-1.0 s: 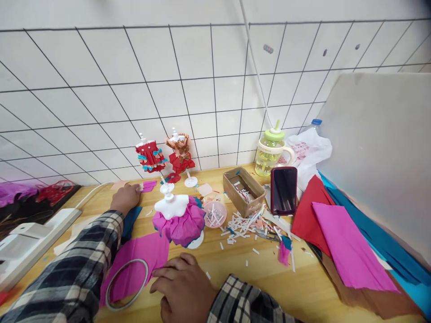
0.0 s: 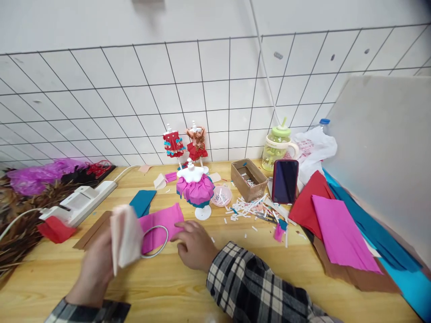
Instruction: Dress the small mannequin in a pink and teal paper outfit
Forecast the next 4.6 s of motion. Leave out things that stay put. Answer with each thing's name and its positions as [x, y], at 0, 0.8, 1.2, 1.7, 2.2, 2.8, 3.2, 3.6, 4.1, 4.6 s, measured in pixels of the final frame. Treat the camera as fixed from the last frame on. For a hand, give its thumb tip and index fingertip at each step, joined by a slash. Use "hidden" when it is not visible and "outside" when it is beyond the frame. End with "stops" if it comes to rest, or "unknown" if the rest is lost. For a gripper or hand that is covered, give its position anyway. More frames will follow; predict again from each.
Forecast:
folded pale pink crepe paper: [140, 216] [173, 247] [164, 242] [181, 241] [183, 259] [195, 244] [191, 237] [191, 235] [183, 239] [176, 235]
right hand: [180, 245]/[171, 240] [185, 248]/[187, 226] [195, 227]/[197, 211] [193, 222]/[195, 210] [192, 235]/[191, 227] [211, 240]/[209, 236] [208, 242]/[205, 235] [215, 229]/[214, 228] [223, 224]/[221, 222] [262, 216]/[265, 214]

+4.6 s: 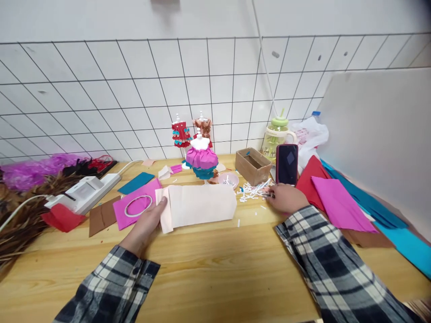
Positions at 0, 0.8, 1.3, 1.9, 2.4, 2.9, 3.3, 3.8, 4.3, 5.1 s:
folded pale pink crepe paper: [194, 205] [209, 223] [202, 226] [202, 223] [194, 221] [187, 223] [187, 224] [195, 223] [202, 214] [193, 213]
small black thread snips: [268, 195] [271, 195] [227, 218] [232, 213] [228, 215] [210, 207] [210, 202] [222, 185] [211, 256] [210, 255]
left hand: [168, 199]/[174, 198] [190, 221]/[192, 215] [191, 217]/[191, 215] [189, 217]/[196, 219] [176, 223]/[180, 218] [179, 223]/[184, 217] [180, 226]/[183, 226] [183, 223]/[190, 222] [187, 217]/[193, 211] [194, 225]/[197, 217]
right hand: [268, 196]/[270, 195] [277, 196]/[269, 192] [226, 225]/[223, 206] [228, 224]/[224, 208] [222, 226]/[219, 210] [209, 208]/[206, 196] [209, 204]/[206, 192] [224, 185]/[220, 186] [206, 235]/[200, 257] [204, 239]/[200, 251]

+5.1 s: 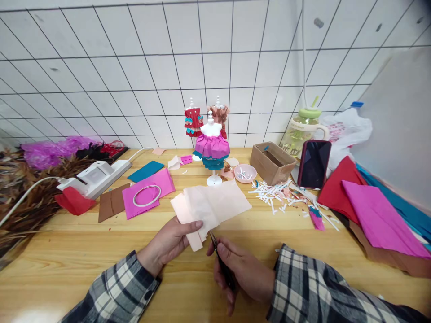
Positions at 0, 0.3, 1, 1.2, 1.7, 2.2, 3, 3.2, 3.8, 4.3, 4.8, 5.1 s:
folded pale pink crepe paper: [204, 210] [204, 211] [207, 210] [208, 209] [209, 211] [210, 212] [211, 214] [211, 214] [210, 215] [209, 218] [210, 218] [202, 215]
small black thread snips: [223, 261] [224, 262] [224, 261] [223, 261] [223, 261] [224, 260] [225, 259] [226, 260] [224, 258] [227, 254] [228, 249] [239, 236]
left hand: [204, 224]/[208, 214] [207, 225]/[207, 208] [209, 228]/[211, 208] [209, 228]/[212, 209] [211, 232]/[214, 212] [212, 232]/[214, 213] [215, 235]/[217, 214] [214, 235]/[216, 214] [214, 233]/[216, 214] [216, 239]/[219, 223] [216, 240]/[221, 223] [164, 208]/[204, 204]
right hand: [217, 242]/[210, 253] [218, 239]/[212, 254] [217, 244]/[216, 256] [216, 246]/[216, 256] [218, 243]/[215, 255] [217, 241]/[215, 254] [216, 241]/[214, 252] [214, 242]/[214, 252] [218, 241]/[216, 253] [222, 236]/[219, 251] [220, 234]/[224, 253] [230, 225]/[231, 240]

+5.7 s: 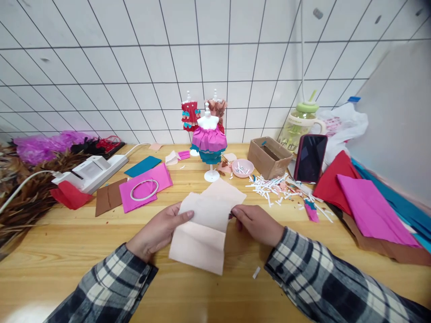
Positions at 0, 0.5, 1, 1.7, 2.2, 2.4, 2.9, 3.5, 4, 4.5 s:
folded pale pink crepe paper: [203, 229] [205, 231] [211, 235] [213, 236] [212, 238] [211, 239] [213, 239] [213, 240] stops
small black thread snips: [233, 214] [253, 201] [236, 219] [232, 222] [234, 222] [232, 223] [230, 223] [228, 221] [226, 225] [225, 226]
left hand: [194, 213]/[203, 209] [204, 217]/[208, 210] [215, 228]/[216, 211] [218, 232]/[218, 212] [216, 227]/[215, 209] [217, 228]/[215, 210] [219, 229]/[217, 213] [216, 227]/[215, 212] [220, 230]/[221, 215] [220, 229]/[221, 214]
right hand: [234, 209]/[231, 221] [253, 190]/[255, 207] [239, 206]/[245, 217] [231, 213]/[237, 222] [234, 211]/[239, 223] [232, 211]/[237, 223] [231, 213]/[235, 228] [231, 212]/[234, 225] [230, 214]/[234, 228] [228, 216]/[233, 229]

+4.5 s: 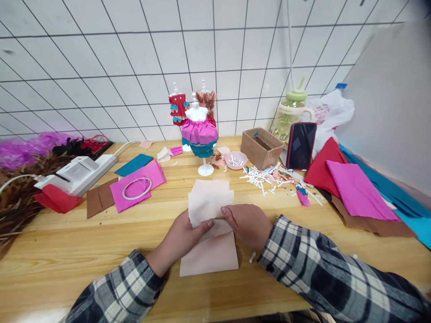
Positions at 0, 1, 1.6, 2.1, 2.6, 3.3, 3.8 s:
small black thread snips: [220, 218] [216, 219] [216, 219] [215, 223] [213, 223] [214, 216] [214, 217]
left hand: [214, 222]/[215, 207] [215, 222]/[216, 209] [215, 224]/[216, 211] [216, 227]/[218, 212] [217, 227]/[218, 212] [210, 218]/[203, 196] [210, 219]/[203, 196]
right hand: [222, 208]/[228, 221] [218, 211]/[224, 223] [218, 212]/[223, 224] [217, 214]/[222, 226] [215, 215]/[220, 228] [217, 210]/[223, 223] [215, 212]/[222, 225]

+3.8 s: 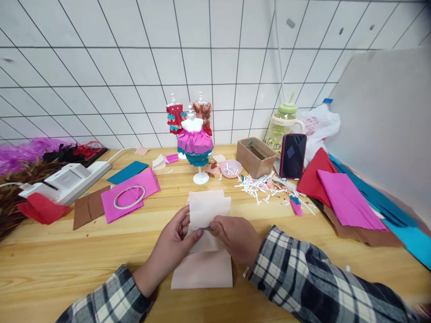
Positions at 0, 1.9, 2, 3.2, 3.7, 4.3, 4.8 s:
folded pale pink crepe paper: [204, 251] [206, 266] [208, 268] [147, 180] stops
pale pink crepe paper strip: hidden hidden [209, 211] [227, 225] [222, 222] [213, 211] [211, 212]
small black thread snips: [208, 228] [205, 233] [218, 229] [234, 201] [237, 203] [252, 193] [252, 193]
left hand: [204, 230]/[198, 206] [213, 246]/[213, 221] [213, 259]/[215, 232] [217, 257]/[222, 240] [205, 259]/[203, 233] [192, 226]/[202, 224] [192, 244]/[196, 222]
right hand: [209, 223]/[216, 236] [210, 225]/[215, 239] [220, 214]/[222, 232] [229, 205]/[222, 202] [237, 204]/[235, 200] [217, 257]/[214, 228] [234, 229]/[226, 228]

